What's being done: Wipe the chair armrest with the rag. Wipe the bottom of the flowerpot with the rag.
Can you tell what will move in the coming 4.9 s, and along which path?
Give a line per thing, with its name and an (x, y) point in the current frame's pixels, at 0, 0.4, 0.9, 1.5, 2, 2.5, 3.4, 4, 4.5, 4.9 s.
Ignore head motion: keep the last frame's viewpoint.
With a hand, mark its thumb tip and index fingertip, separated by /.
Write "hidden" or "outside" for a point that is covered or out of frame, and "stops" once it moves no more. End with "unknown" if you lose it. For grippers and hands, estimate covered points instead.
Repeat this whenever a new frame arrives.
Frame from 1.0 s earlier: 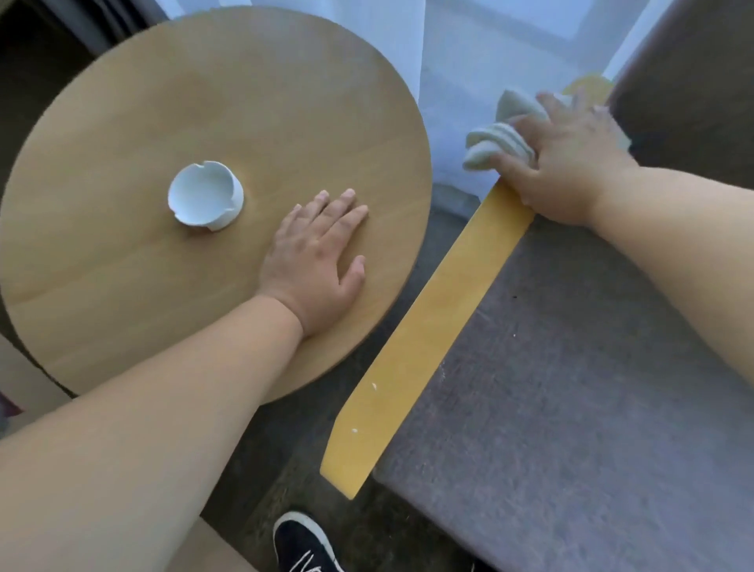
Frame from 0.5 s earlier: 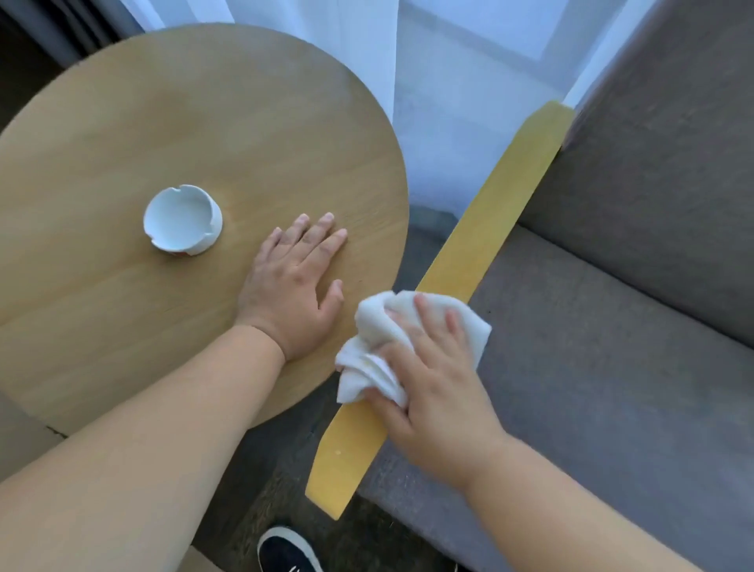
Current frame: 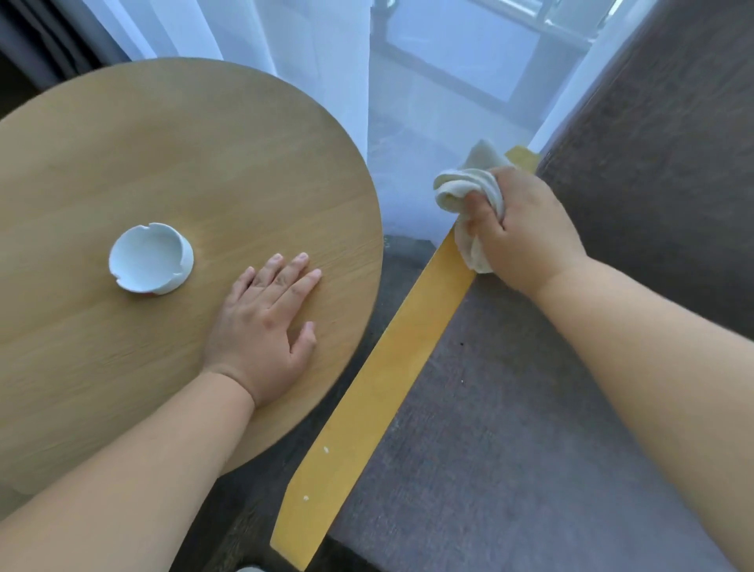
white cloth rag: (474, 198) (398, 333) (371, 404) outside (384, 336) (229, 557) hidden hidden hidden hidden
left hand: (306, 318)/(313, 270) (307, 313)/(314, 266) (306, 314)/(311, 265) (251, 371)/(258, 319) (264, 363)/(269, 305) (267, 359)/(273, 306) unknown
right hand: (472, 189)/(474, 192) (389, 382)/(390, 355) (382, 418)/(373, 389) outside (380, 375)/(364, 336) outside unknown

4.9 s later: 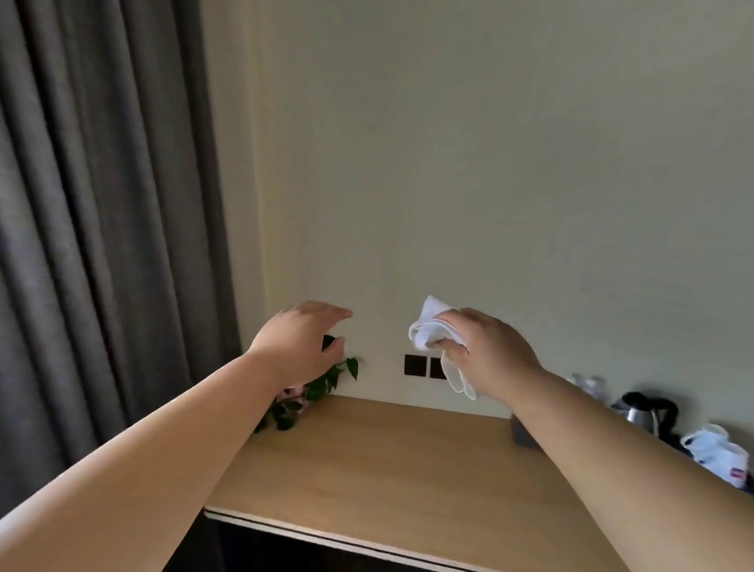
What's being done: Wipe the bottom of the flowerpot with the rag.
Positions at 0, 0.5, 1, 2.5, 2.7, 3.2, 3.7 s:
white cloth rag: (436, 334) (387, 300) (371, 349) (340, 415) (340, 418) (339, 405) (341, 408)
left hand: (341, 336)/(350, 308) (348, 300)/(355, 284) (338, 341)/(342, 342) (326, 408)/(322, 419) stops
right hand: (444, 339)/(434, 332) (397, 303)/(387, 300) (373, 345)/(366, 342) (350, 400)/(355, 403) (351, 404)/(359, 408) (355, 394)/(356, 398) (351, 416)/(351, 420)

